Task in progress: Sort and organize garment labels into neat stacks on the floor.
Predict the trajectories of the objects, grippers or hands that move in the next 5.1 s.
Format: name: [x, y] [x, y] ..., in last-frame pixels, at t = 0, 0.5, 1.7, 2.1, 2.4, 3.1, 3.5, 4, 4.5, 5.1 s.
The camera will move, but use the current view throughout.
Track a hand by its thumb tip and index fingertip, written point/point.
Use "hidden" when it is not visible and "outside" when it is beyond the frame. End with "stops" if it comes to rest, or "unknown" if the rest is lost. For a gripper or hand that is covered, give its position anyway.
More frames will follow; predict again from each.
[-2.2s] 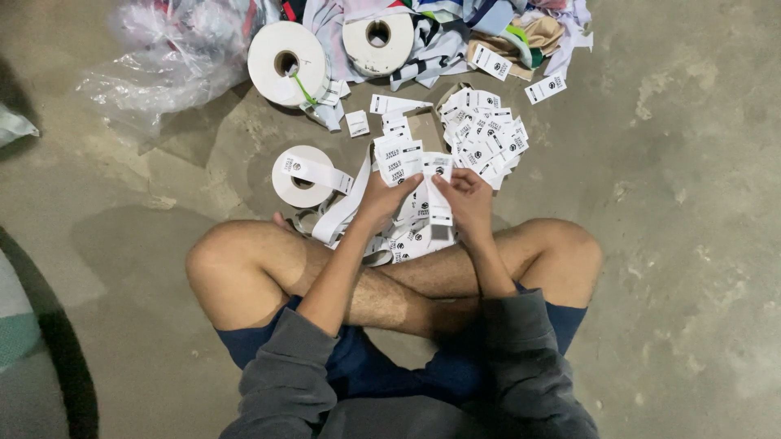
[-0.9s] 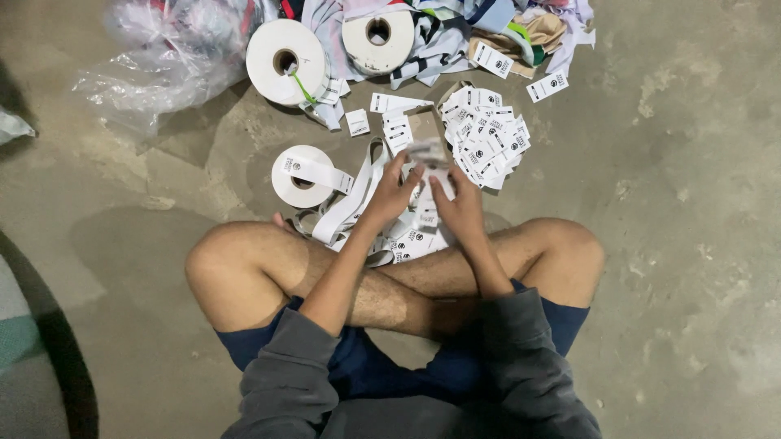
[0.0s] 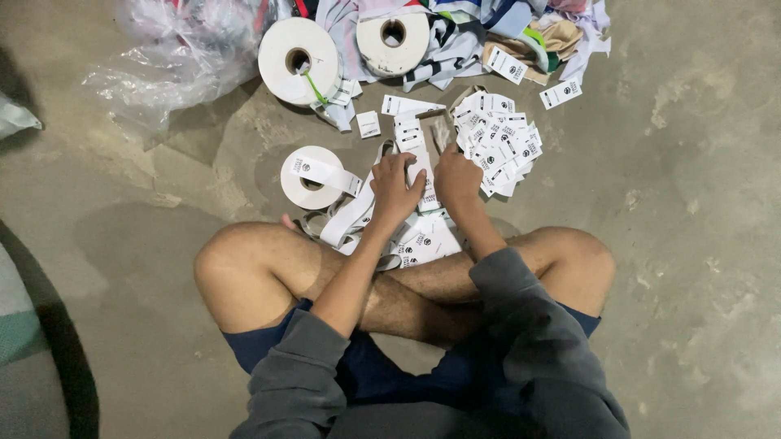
left hand: [423, 172]/[414, 161] [423, 174]/[414, 159] [415, 179]/[412, 166] [405, 183]/[402, 177] [414, 188]/[407, 165] [422, 194]/[427, 165] [423, 196]/[427, 165] [422, 198]/[425, 165] [417, 193]/[407, 160] [402, 180]/[374, 142]
right hand: [444, 168]/[451, 160] [442, 163]/[447, 158] [439, 147]/[428, 116] [464, 173]/[459, 170] [441, 192]/[437, 181] [451, 184]/[432, 170] [437, 181]/[436, 168] [435, 174]/[439, 167] [442, 166]/[436, 159] [428, 173]/[438, 163]

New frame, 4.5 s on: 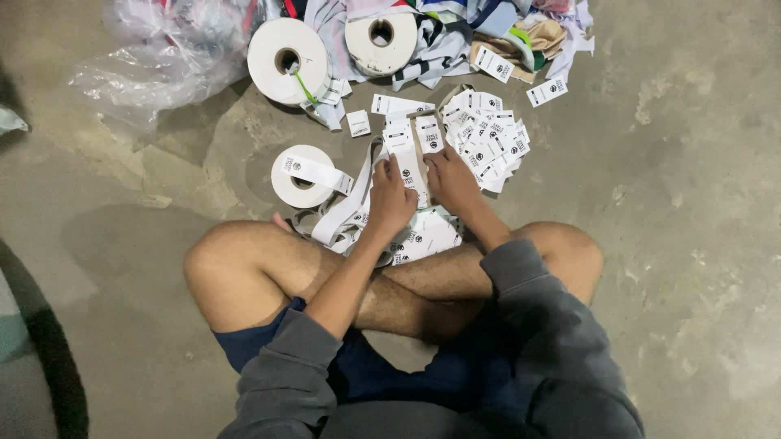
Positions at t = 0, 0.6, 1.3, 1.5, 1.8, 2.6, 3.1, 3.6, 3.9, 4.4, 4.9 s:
cardboard tray with stacked labels: [415, 159] [416, 159] [417, 149] [416, 141] stops
small bunch of white labels: hidden hidden [416, 229] [416, 229] [416, 229] [416, 229] [416, 229] [417, 223] [431, 194] [411, 175] [399, 180]
left hand: [406, 191]/[395, 158] [390, 179]/[362, 141] [392, 174]/[381, 158] [385, 176]/[385, 170] [409, 167]/[408, 180] [415, 182]/[411, 176] [398, 225]/[390, 206] [397, 224]/[403, 201] [422, 204]/[413, 190] [408, 169]/[403, 167] [397, 157]/[416, 154]
right hand: [430, 164]/[424, 157] [416, 171]/[426, 161] [424, 199]/[431, 182] [389, 238]/[401, 216] [407, 205]/[416, 202] [443, 139]/[447, 133] [430, 202]/[441, 193] [427, 224]/[430, 214] [430, 190]/[434, 185] [412, 181]/[414, 186] [425, 177]/[418, 193]

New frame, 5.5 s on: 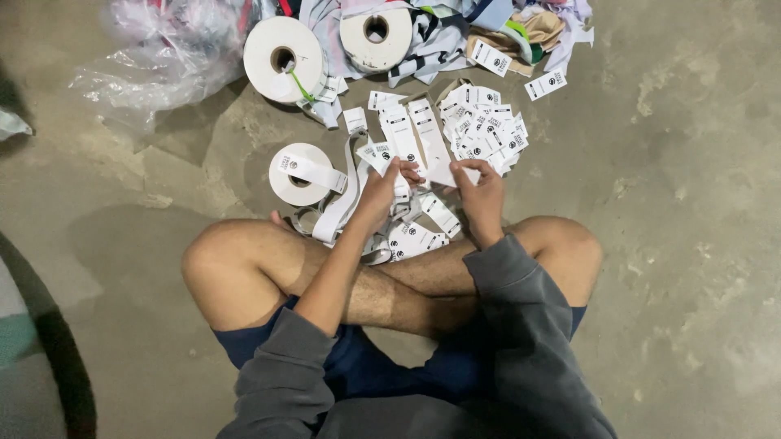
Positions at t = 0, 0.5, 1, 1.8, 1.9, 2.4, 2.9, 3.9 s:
small bunch of white labels: [386, 165] [386, 158] [372, 169] [398, 177] [393, 174] [398, 174] [410, 203] [415, 172]
left hand: [392, 160]/[412, 168] [400, 155]/[413, 150] [371, 142]/[387, 147] [394, 156]/[410, 163] [406, 154]/[405, 164] [430, 177]/[418, 163] [396, 219]/[407, 204] [435, 171]/[407, 156]
right hand: [451, 166]/[454, 165] [406, 198]/[419, 173] [415, 203]/[413, 199] [413, 192]/[411, 193] [409, 198]/[407, 199] [418, 189]/[419, 186] [423, 214]/[423, 208] [419, 181]/[412, 186]

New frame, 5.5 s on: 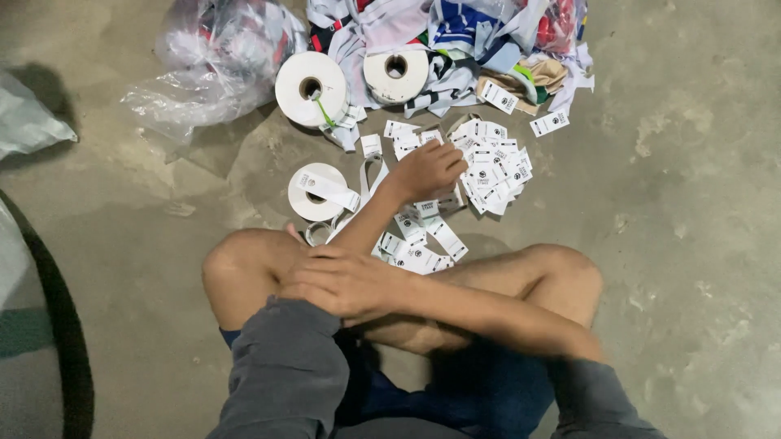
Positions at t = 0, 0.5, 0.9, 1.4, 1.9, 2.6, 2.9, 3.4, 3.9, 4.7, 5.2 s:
cardboard tray with stacked labels: [430, 167] [430, 167] [430, 167] [430, 167] [430, 167] [422, 178] [416, 181] [409, 174] [411, 172] stops
left hand: [459, 175]/[452, 172] [386, 67]/[388, 73] [403, 219]/[400, 205] [425, 209]/[406, 208] [426, 200]/[424, 192] [414, 235]/[429, 224] [403, 233]/[418, 229] [386, 214]/[402, 211] [390, 212]/[403, 206] [400, 218]/[413, 215] [397, 268]/[403, 239]
right hand: [302, 305]/[288, 288] [322, 391]/[298, 389] [404, 239]/[426, 236] [417, 221]/[421, 220] [438, 205]/[434, 208] [476, 197]/[483, 193] [469, 206]/[480, 188] [436, 241]/[441, 237] [451, 239]/[456, 237] [427, 204]/[440, 194] [411, 267]/[428, 231]

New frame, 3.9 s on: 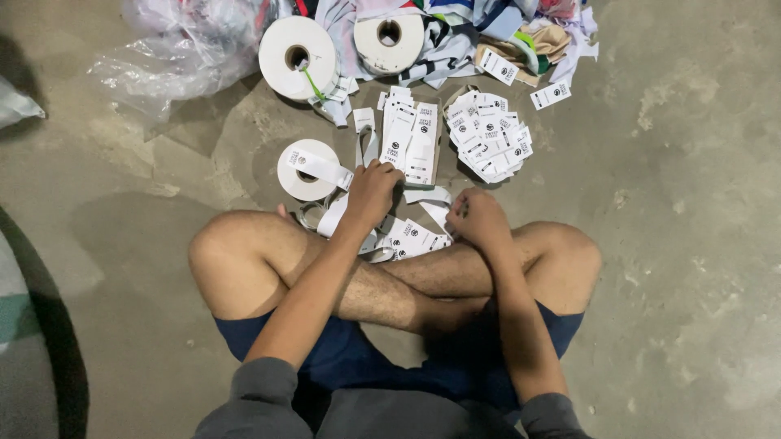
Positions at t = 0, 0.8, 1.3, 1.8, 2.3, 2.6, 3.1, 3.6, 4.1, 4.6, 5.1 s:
handful of white garment labels: [415, 239] [415, 239] [407, 239] [419, 224] [427, 215] [441, 193] [460, 166] [461, 166] [495, 139] [429, 139] [422, 134]
left hand: [388, 187]/[401, 181] [398, 193]/[411, 190] [395, 245]/[402, 215] [403, 223]/[408, 203] [414, 216]/[397, 186] [422, 213]/[422, 205] [416, 176]/[421, 159] [421, 152]/[423, 153] [430, 150]/[429, 147] [422, 159]/[425, 150] [429, 183]/[437, 149]
right hand: [451, 214]/[456, 212] [426, 178]/[440, 167] [410, 243]/[427, 207] [419, 231]/[424, 218] [418, 222]/[423, 212] [428, 184]/[438, 176] [448, 163]/[453, 163] [464, 165]/[459, 161] [490, 151]/[492, 140] [436, 145]/[450, 140] [441, 160]/[445, 159]

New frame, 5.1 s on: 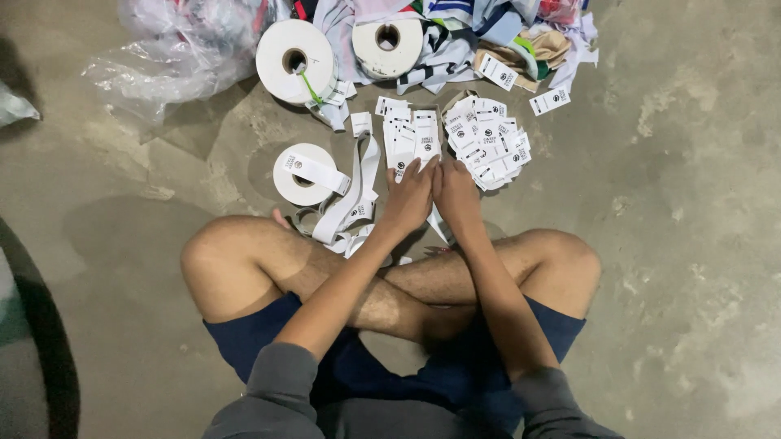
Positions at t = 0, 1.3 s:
white garment label: [438, 224] [454, 212]
left hand: [428, 191]/[436, 157] [410, 221]/[410, 213]
right hand: [440, 168]/[444, 167] [458, 207]/[456, 206]

